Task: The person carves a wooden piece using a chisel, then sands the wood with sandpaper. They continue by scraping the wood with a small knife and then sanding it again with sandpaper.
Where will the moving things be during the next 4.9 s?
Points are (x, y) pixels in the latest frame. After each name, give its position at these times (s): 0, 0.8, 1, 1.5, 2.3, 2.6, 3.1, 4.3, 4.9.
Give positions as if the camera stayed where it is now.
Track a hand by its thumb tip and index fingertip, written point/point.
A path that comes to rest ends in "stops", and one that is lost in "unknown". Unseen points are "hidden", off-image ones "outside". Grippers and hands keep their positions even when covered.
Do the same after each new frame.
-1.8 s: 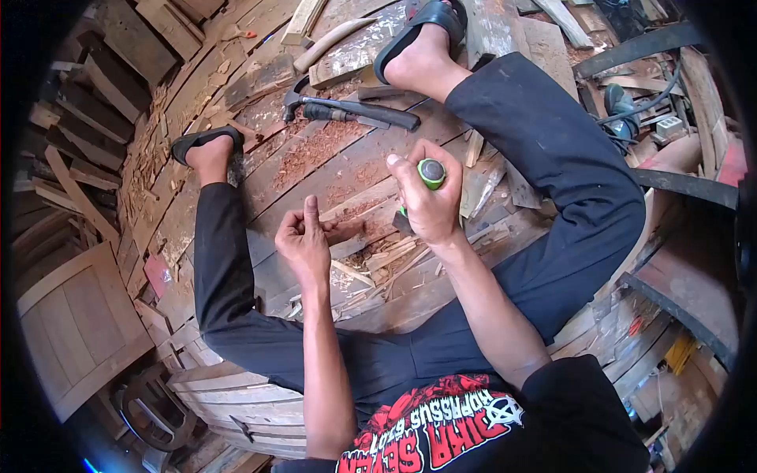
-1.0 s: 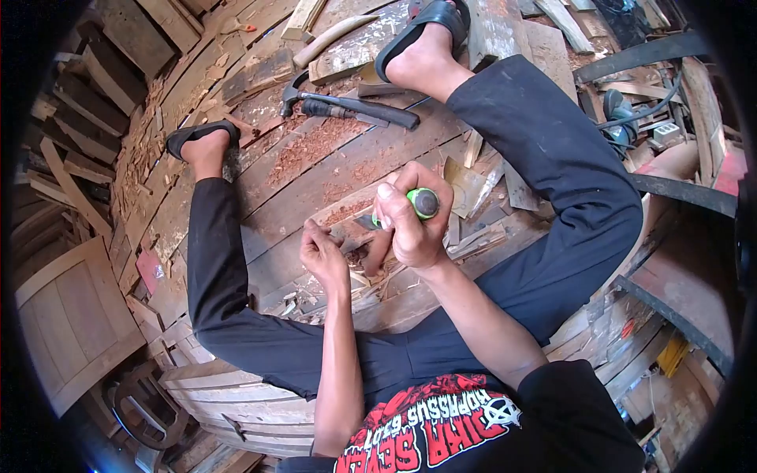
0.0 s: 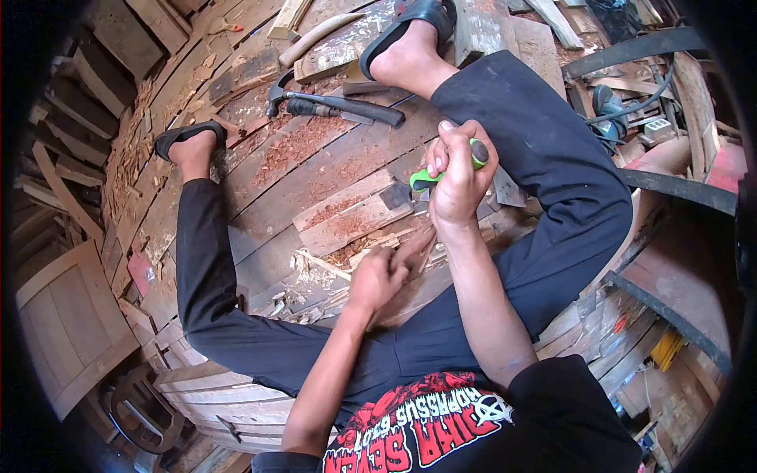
green-handled chisel: (426, 180) (408, 187) (393, 198) (345, 224) (289, 254) (278, 264) (291, 275) (276, 278) (297, 270)
small reddish-brown wooden piece: (410, 250) (284, 256) (278, 266) (275, 269) (284, 264) (282, 268) (279, 274) stops
left hand: (404, 264)/(393, 259) (293, 258)/(274, 256) (289, 273)/(272, 268) (310, 277)/(296, 266) (326, 278)/(308, 264) (332, 280)/(313, 269) (337, 277)/(317, 265) (345, 281)/(320, 253) (345, 283)/(318, 263)
right hand: (445, 123)/(452, 154) (424, 130)/(433, 158) (401, 141)/(413, 169) (361, 199)/(380, 217) (292, 278)/(326, 278) (285, 296)/(319, 297) (279, 293)/(307, 292) (276, 292)/(305, 289) (294, 279)/(315, 276)

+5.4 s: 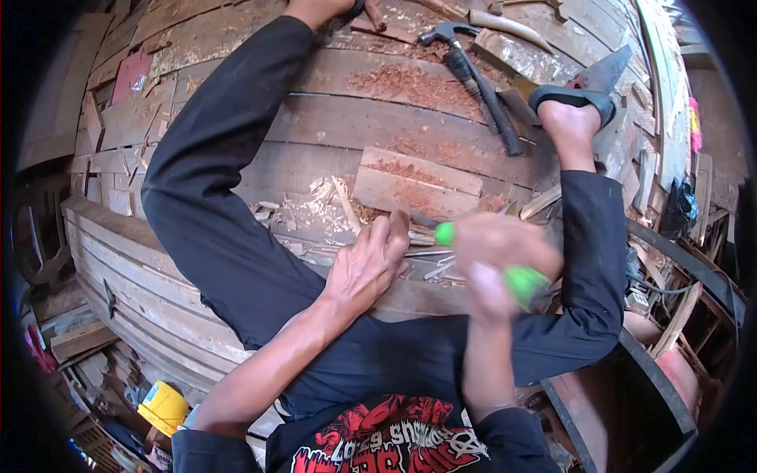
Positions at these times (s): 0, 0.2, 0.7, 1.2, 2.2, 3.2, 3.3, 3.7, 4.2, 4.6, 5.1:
green-handled chisel: (448, 235) (473, 239) (442, 233) (490, 236) (473, 242) (543, 249) (586, 267) (515, 229) (467, 215) (461, 221) (485, 225)
small reddish-brown wooden piece: (396, 229) (398, 222) (399, 223) (399, 225) (395, 233) (395, 210) (393, 212) (395, 207) (393, 209) (403, 208) (398, 215)
left hand: (401, 265)/(394, 232) (401, 264)/(399, 235) (404, 263)/(399, 241) (401, 267)/(399, 235) (399, 264)/(401, 218) (391, 231)/(373, 212) (385, 231)/(368, 214) (396, 223)/(384, 198) (396, 220)/(376, 203) (410, 226)/(388, 216) (407, 240)/(387, 220)
right hand: (476, 264)/(497, 282) (514, 288)/(526, 293) (433, 234)/(456, 249) (527, 278)/(538, 286) (503, 270)/(507, 272) (573, 273)/(574, 288) (617, 310)/(610, 323) (536, 260)/(539, 281) (490, 234)/(503, 255) (443, 221)/(463, 233) (497, 255)/(516, 267)

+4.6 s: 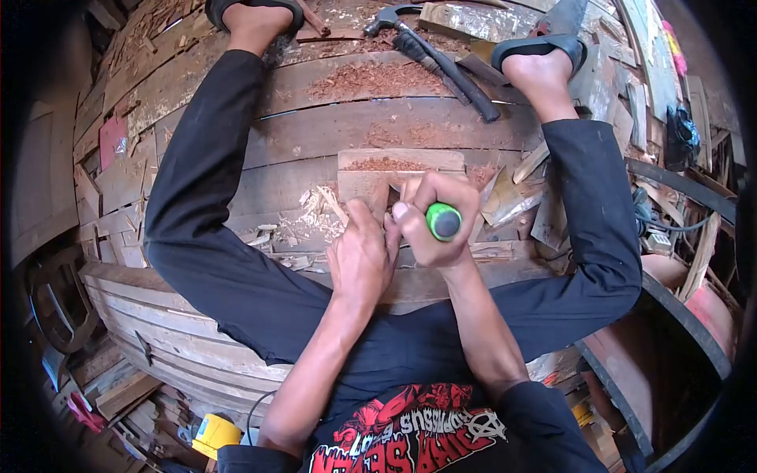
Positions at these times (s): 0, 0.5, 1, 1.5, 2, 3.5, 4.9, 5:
green-handled chisel: (421, 207) (433, 208) (395, 207) (405, 204) (403, 201) (406, 217) (448, 240) (430, 248)
left hand: (390, 219)/(366, 214) (392, 233)/(368, 218) (383, 221)/(358, 218) (387, 226)/(365, 201) (389, 231)/(371, 207) (371, 214)/(345, 203) (381, 221)/(356, 212) (384, 214)/(358, 205)
right hand: (402, 212)/(427, 219) (449, 237)/(480, 245) (399, 210)/(432, 227) (416, 220)/(446, 226) (410, 208)/(438, 219) (430, 247)/(464, 256) (496, 310)/(535, 311) (448, 295)/(489, 305)

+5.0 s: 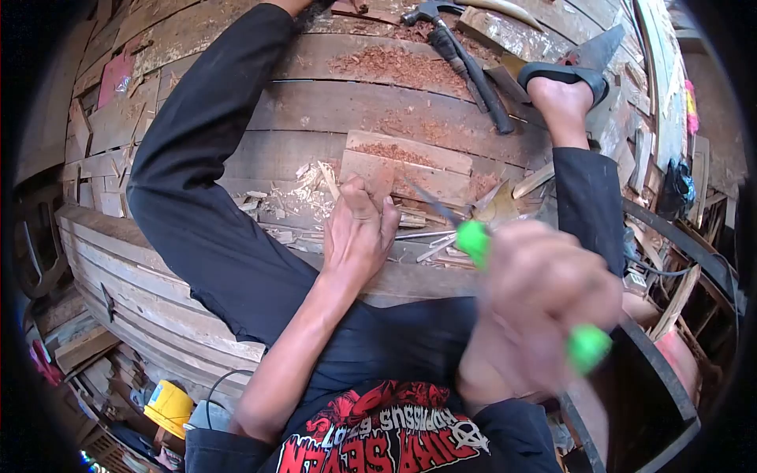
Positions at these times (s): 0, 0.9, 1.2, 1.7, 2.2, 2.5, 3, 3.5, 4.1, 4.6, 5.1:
green-handled chisel: (475, 240) (486, 226) (460, 218) (426, 205) (432, 204) (504, 186) (508, 203) (453, 192) (436, 205) (449, 227) (439, 200)
left hand: (390, 201)/(366, 187) (404, 213)/(388, 196) (390, 216)/(375, 191) (396, 208)/(384, 198) (390, 218)/(377, 195) (384, 208)/(371, 188) (372, 216)/(356, 192) (373, 221)/(371, 187) (361, 213)/(347, 193) (386, 225)/(382, 181) (385, 222)/(382, 179)
right hand: (494, 290)/(520, 306) (532, 308)/(553, 310) (515, 310)/(532, 311) (433, 241)/(468, 263) (424, 199)/(445, 218) (541, 203)/(547, 229) (555, 270)/(567, 278) (468, 210)/(496, 224) (451, 249)/(486, 264) (495, 311)/(520, 306) (453, 232)/(482, 242)

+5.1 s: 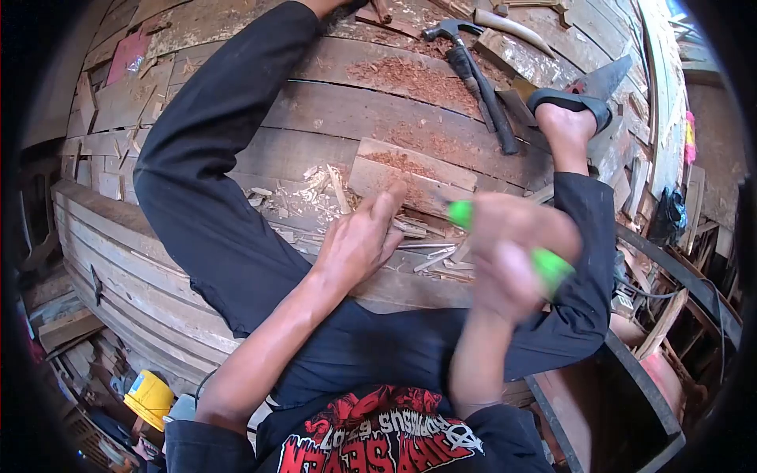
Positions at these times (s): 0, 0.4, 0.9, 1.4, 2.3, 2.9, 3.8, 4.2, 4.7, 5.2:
green-handled chisel: (462, 214) (450, 226) (429, 217) (546, 259) (481, 216) (514, 251) (442, 197) (434, 211) (437, 210) (442, 226)
small reddish-brown wooden piece: (395, 197) (392, 206) (390, 203) (392, 199) (392, 198) (393, 199) (393, 201) (394, 199) (394, 201) (377, 204)
left hand: (393, 230)/(395, 189) (389, 223)/(384, 197) (389, 227)/(386, 196) (391, 226)/(389, 194) (389, 227)/(391, 193) (393, 226)/(387, 195) (392, 232)/(391, 193) (392, 231)/(398, 192) (387, 219)/(391, 204) (372, 211)/(371, 197)
right hand: (474, 244)/(496, 255) (489, 260)/(507, 269) (415, 231)/(436, 239) (612, 379)/(614, 364) (533, 271)/(551, 278) (586, 336)/(585, 338) (452, 190)/(468, 211) (420, 199)/(436, 210) (447, 223)/(465, 239) (463, 267)/(487, 281)

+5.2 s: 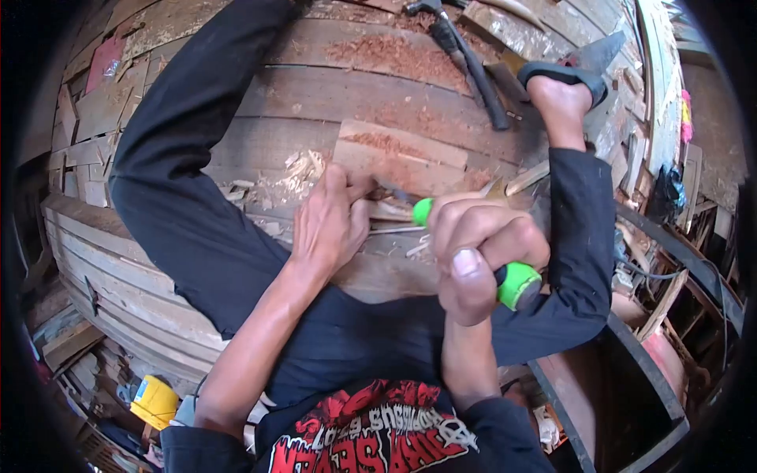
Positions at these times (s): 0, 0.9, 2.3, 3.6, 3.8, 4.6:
green-handled chisel: (426, 213) (413, 218) (380, 230) (518, 314) (404, 230) (396, 223)
small reddish-brown wooden piece: (360, 189) (374, 181) (363, 183) (364, 173) (365, 176) (376, 181)
left hand: (355, 197)/(352, 182) (374, 200)/(354, 150) (380, 193)/(357, 151) (367, 190)/(351, 146) (374, 196)/(356, 150) (386, 197)/(374, 155)
right hand: (453, 261)/(482, 274) (411, 230)/(436, 254) (394, 288)/(428, 285) (603, 467)/(584, 427) (434, 263)/(449, 281) (396, 244)/(415, 253)

